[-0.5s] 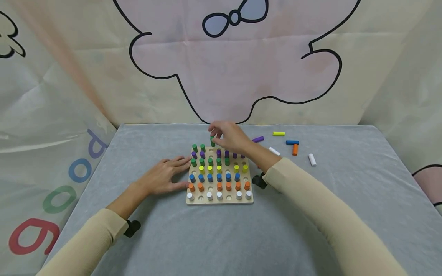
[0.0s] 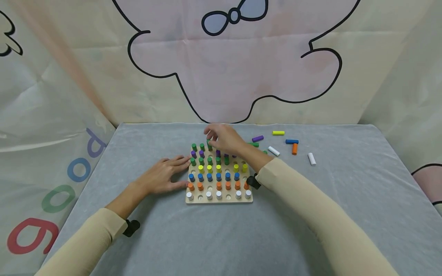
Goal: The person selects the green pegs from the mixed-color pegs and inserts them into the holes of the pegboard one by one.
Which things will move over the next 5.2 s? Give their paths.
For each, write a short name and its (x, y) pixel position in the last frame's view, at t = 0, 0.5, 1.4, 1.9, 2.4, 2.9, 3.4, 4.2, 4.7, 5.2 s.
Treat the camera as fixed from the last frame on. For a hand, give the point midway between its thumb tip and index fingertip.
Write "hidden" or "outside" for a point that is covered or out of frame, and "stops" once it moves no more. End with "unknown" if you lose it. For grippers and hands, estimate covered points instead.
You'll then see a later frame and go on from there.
green peg: (265, 153) (265, 153) (265, 153) (265, 153) (265, 153) (265, 153) (265, 153) (260, 153) (256, 150) (249, 141)
right hand: (209, 139) (208, 141) (210, 142) (220, 140) (249, 146) (267, 151) (268, 152) (266, 150) (261, 144) (253, 136)

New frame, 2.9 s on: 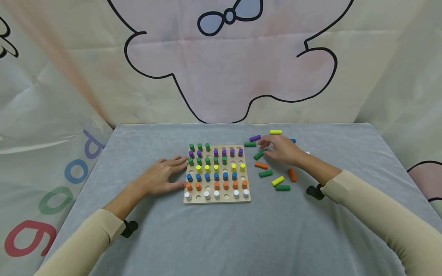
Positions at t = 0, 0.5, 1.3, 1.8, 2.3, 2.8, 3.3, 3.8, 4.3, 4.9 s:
green peg: (259, 155) (259, 155) (256, 152) (253, 149) (246, 140) (234, 136) (221, 140) (218, 143) (216, 145) (216, 147)
right hand: (264, 150) (265, 151) (263, 149) (258, 144) (250, 136) (236, 132) (224, 136) (220, 138) (217, 141) (220, 141)

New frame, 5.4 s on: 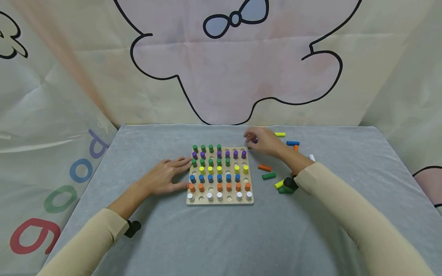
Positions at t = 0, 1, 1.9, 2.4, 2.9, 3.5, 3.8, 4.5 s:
green peg: (250, 148) (250, 148) (252, 145) (252, 142) (249, 134) (237, 135) (232, 138) (227, 147)
right hand: (249, 141) (260, 146) (259, 143) (256, 137) (253, 131) (240, 131) (235, 135) (229, 142)

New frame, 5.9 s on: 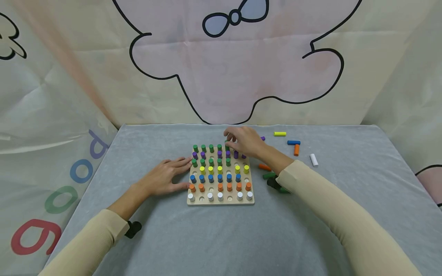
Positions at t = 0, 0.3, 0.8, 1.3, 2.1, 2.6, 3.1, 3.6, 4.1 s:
green peg: (269, 176) (269, 176) (269, 176) (269, 176) (269, 176) (269, 176) (268, 173) (264, 167) (253, 145)
right hand: (228, 141) (228, 143) (237, 144) (259, 152) (276, 173) (276, 175) (274, 170) (267, 163) (256, 142)

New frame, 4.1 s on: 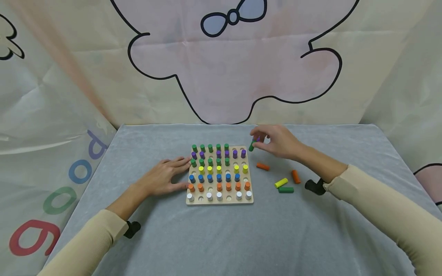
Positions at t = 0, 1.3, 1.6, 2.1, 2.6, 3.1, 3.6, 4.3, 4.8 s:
green peg: (252, 145) (234, 145) stops
right hand: (255, 142) (236, 142) (236, 142) (235, 142) (237, 145) (245, 152) (264, 166) (292, 189) (295, 191)

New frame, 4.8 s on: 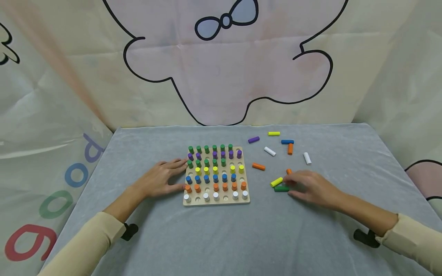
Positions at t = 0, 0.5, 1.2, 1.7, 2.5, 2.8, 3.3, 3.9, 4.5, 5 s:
green peg: (281, 189) (281, 188) (278, 184) (275, 183) (263, 166) (258, 162) (254, 151) (245, 143) (238, 145) (238, 146)
right hand: (290, 190) (289, 188) (284, 181) (279, 182) (265, 164) (261, 159) (255, 149) (248, 142) (240, 142) (240, 143)

